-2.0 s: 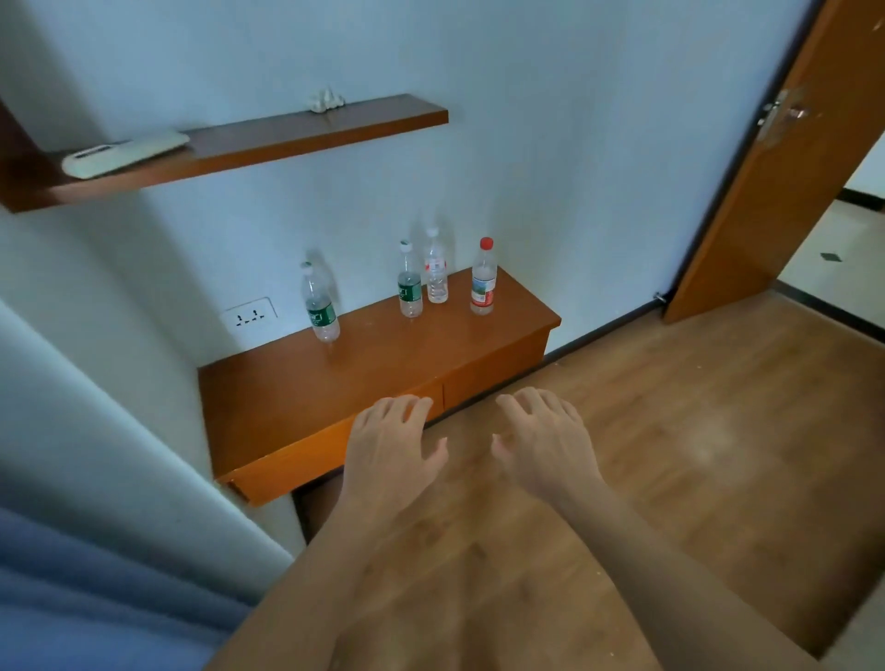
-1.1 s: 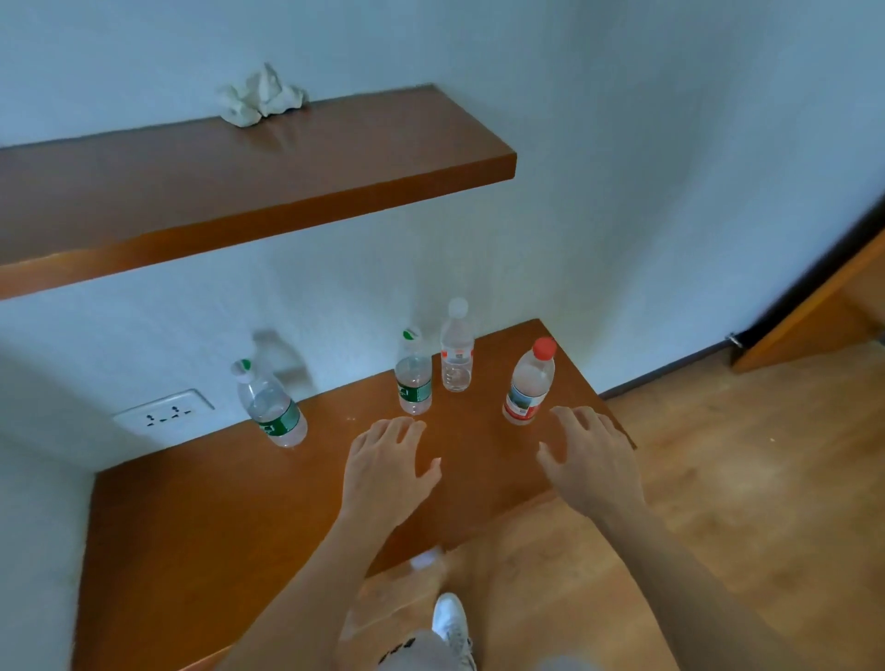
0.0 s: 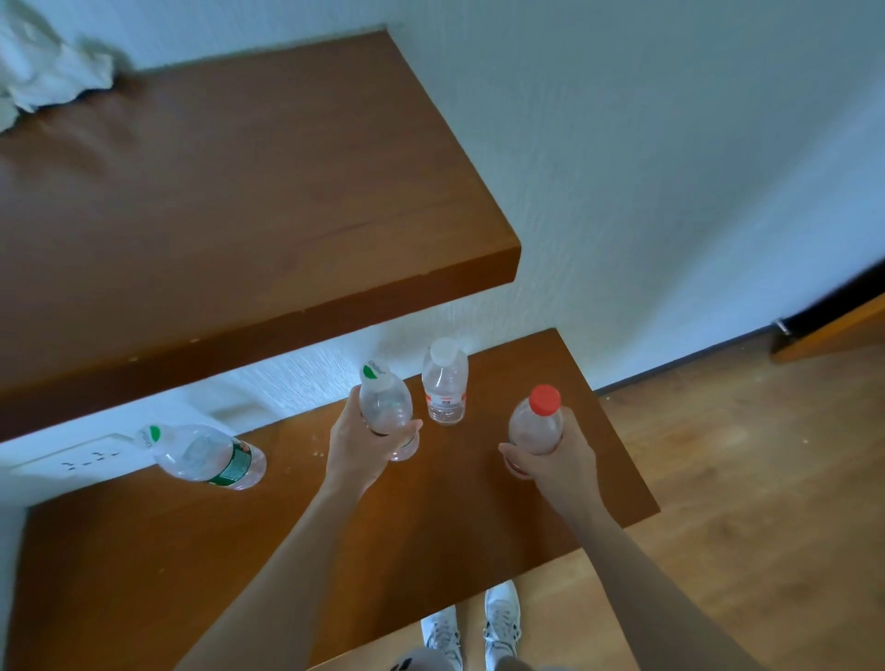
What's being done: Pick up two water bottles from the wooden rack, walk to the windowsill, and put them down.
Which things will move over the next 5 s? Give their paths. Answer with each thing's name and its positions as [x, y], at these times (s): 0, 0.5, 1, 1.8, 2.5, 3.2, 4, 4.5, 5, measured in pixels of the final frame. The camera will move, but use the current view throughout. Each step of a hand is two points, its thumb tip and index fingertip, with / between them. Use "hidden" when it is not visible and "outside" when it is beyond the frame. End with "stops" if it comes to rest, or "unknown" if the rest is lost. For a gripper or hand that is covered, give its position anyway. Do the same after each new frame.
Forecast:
green-label water bottle: [387, 410] [395, 411] [304, 476] outside hidden hidden hidden hidden hidden
red-capped water bottle: [535, 430] [552, 395] [452, 423] outside hidden hidden hidden hidden hidden
left hand: [422, 427]/[386, 391] [435, 415]/[397, 380] [347, 467]/[284, 432] outside unknown
right hand: [497, 450]/[535, 414] [508, 396]/[552, 364] [400, 434]/[433, 382] outside unknown

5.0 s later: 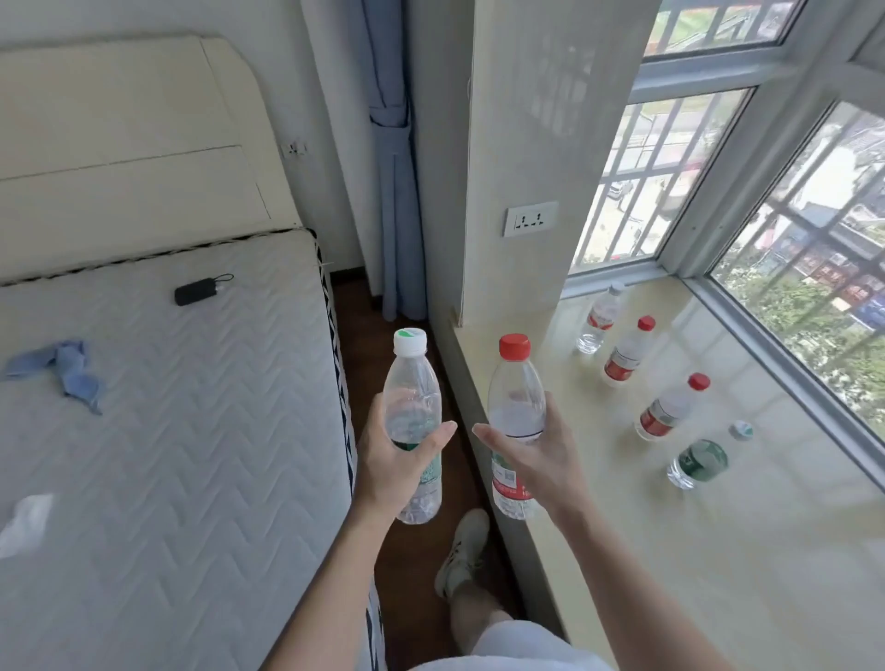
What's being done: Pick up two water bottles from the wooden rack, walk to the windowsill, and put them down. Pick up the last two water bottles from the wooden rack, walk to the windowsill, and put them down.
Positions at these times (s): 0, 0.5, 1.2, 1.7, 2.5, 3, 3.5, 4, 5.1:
green-label water bottle: [413, 426] [474, 244] [574, 260] [571, 311] [568, 330] [561, 335] [561, 338] [564, 325] [564, 325]
red-capped water bottle: [516, 426] [527, 264] [621, 302] [606, 357] [596, 365] [594, 372] [593, 370] [591, 351] [591, 351]
left hand: [452, 426]/[416, 395] [501, 258]/[476, 243] [577, 285]/[584, 262] [571, 332]/[575, 318] [566, 351]/[573, 333] [556, 353]/[562, 339] [547, 358]/[559, 344] [540, 302]/[563, 281] [723, 239]/[762, 225]
right hand: [476, 431]/[506, 394] [500, 260]/[524, 250] [589, 298]/[623, 306] [574, 342]/[605, 364] [571, 358]/[596, 367] [566, 366]/[589, 375] [562, 363]/[590, 377] [600, 380]/[631, 366] [751, 289]/[811, 286]

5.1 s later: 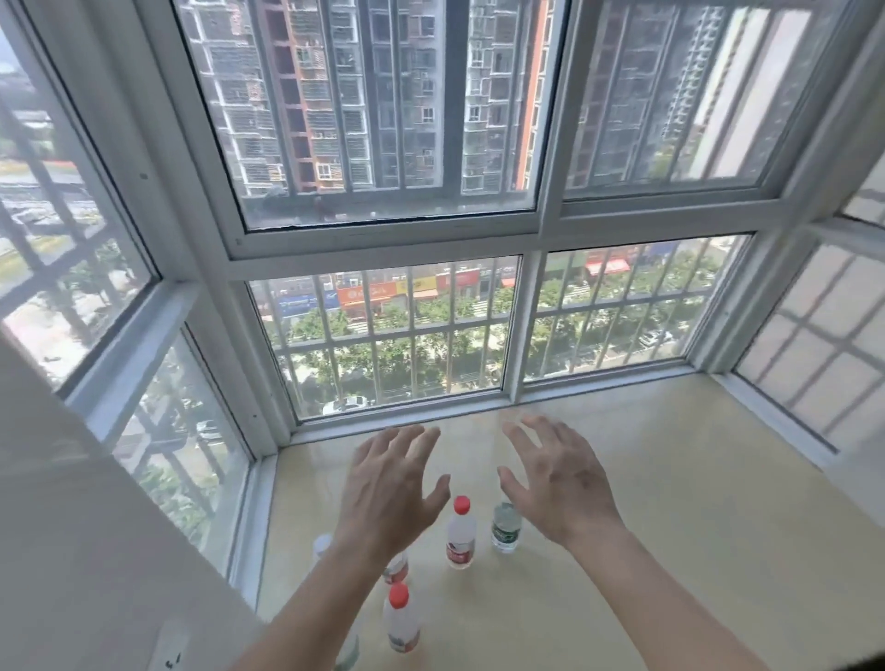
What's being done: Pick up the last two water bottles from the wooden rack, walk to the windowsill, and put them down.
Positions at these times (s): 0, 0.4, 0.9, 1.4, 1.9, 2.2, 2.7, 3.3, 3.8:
left hand: [450, 476]/[434, 432] [600, 554]/[591, 499] outside outside outside outside outside outside outside
right hand: [504, 477]/[513, 435] [674, 584]/[703, 544] outside outside outside outside outside unknown

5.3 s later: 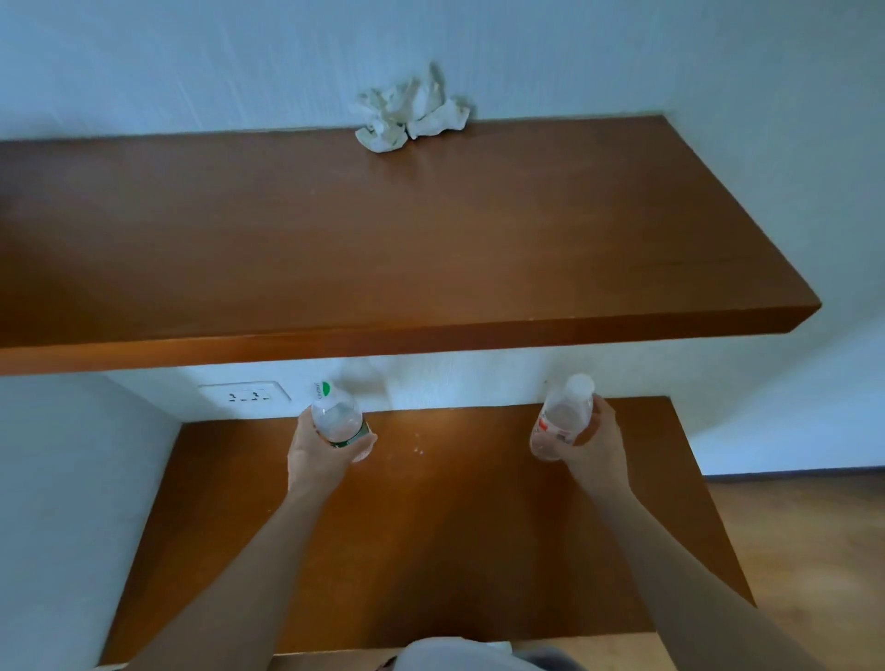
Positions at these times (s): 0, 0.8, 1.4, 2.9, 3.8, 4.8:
green-label water bottle: [340, 421] [382, 447] [242, 560] hidden hidden hidden
white-capped clear bottle with red and white label: [563, 418] [554, 415] [402, 487] hidden hidden hidden
left hand: [374, 439]/[324, 414] [412, 446]/[379, 423] [287, 534]/[235, 515] unknown
right hand: [532, 440]/[581, 402] [515, 418]/[548, 398] [357, 518]/[393, 446] unknown

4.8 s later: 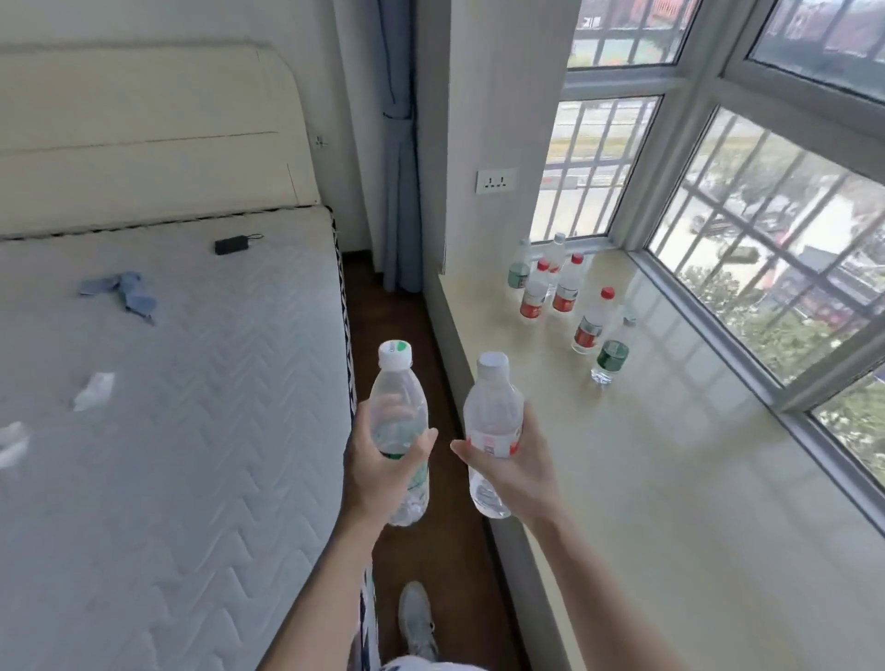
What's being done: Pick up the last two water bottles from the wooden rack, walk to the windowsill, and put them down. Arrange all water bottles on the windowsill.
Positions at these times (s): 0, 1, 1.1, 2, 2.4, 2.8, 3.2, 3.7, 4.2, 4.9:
green-label water bottle: [400, 433] [410, 196] [422, 180] [537, 196] [554, 256] [570, 298] [569, 309] [567, 307] [566, 306] [566, 320]
white-capped clear bottle with red and white label: [492, 433] [461, 206] [470, 187] [560, 233] [577, 303] [592, 332] [590, 343] [590, 339] [586, 332] [585, 349]
left hand: [435, 432]/[405, 402] [427, 214]/[414, 200] [438, 199]/[426, 188] [539, 225]/[547, 213] [545, 284]/[557, 272] [564, 324]/[576, 308] [563, 337]/[574, 316] [557, 334]/[576, 312] [560, 328]/[575, 313] [553, 340]/[569, 326]
right hand: [452, 446]/[489, 405] [439, 224]/[463, 212] [449, 206]/[472, 193] [540, 251]/[567, 255] [557, 317]/[578, 323] [575, 340]/[596, 350] [573, 347]/[597, 363] [569, 350]/[607, 359] [567, 343]/[599, 348] [560, 365]/[585, 362]

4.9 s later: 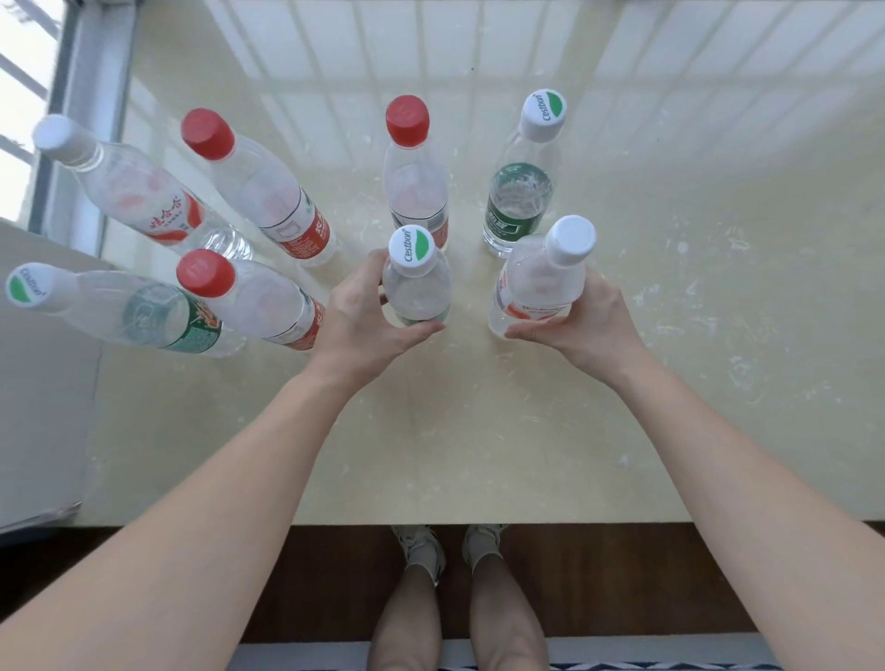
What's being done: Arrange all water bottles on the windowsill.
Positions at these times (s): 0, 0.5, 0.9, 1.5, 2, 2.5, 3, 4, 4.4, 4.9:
red-capped water bottle: [256, 300] [256, 300] [256, 300] [271, 301] [275, 299] [264, 301] stops
white-capped bottle with red label: [142, 192] [142, 192] [142, 192] [142, 192] [142, 192] [142, 192] [142, 192] [137, 194] [158, 194] [162, 191]
red-capped water bottle: [260, 188] [260, 188] [260, 188] [260, 188] [260, 188] [260, 188] [260, 188] [264, 189] [277, 193] [282, 191]
left hand: [441, 325]/[407, 265] [448, 341]/[404, 265] [324, 437]/[273, 379] [220, 356]/[173, 320] [231, 341]/[208, 327] [233, 353]/[206, 333] [201, 376]/[169, 326] [147, 221]/[102, 149] [147, 214]/[132, 154] [159, 215]/[133, 154]
right hand: [511, 337]/[532, 280] [511, 343]/[535, 266] [446, 450]/[478, 399] [271, 355]/[325, 291] [277, 346]/[310, 303] [272, 353]/[305, 307] [318, 363]/[325, 302] [202, 218]/[248, 139] [236, 222]/[260, 160] [238, 223]/[265, 172]

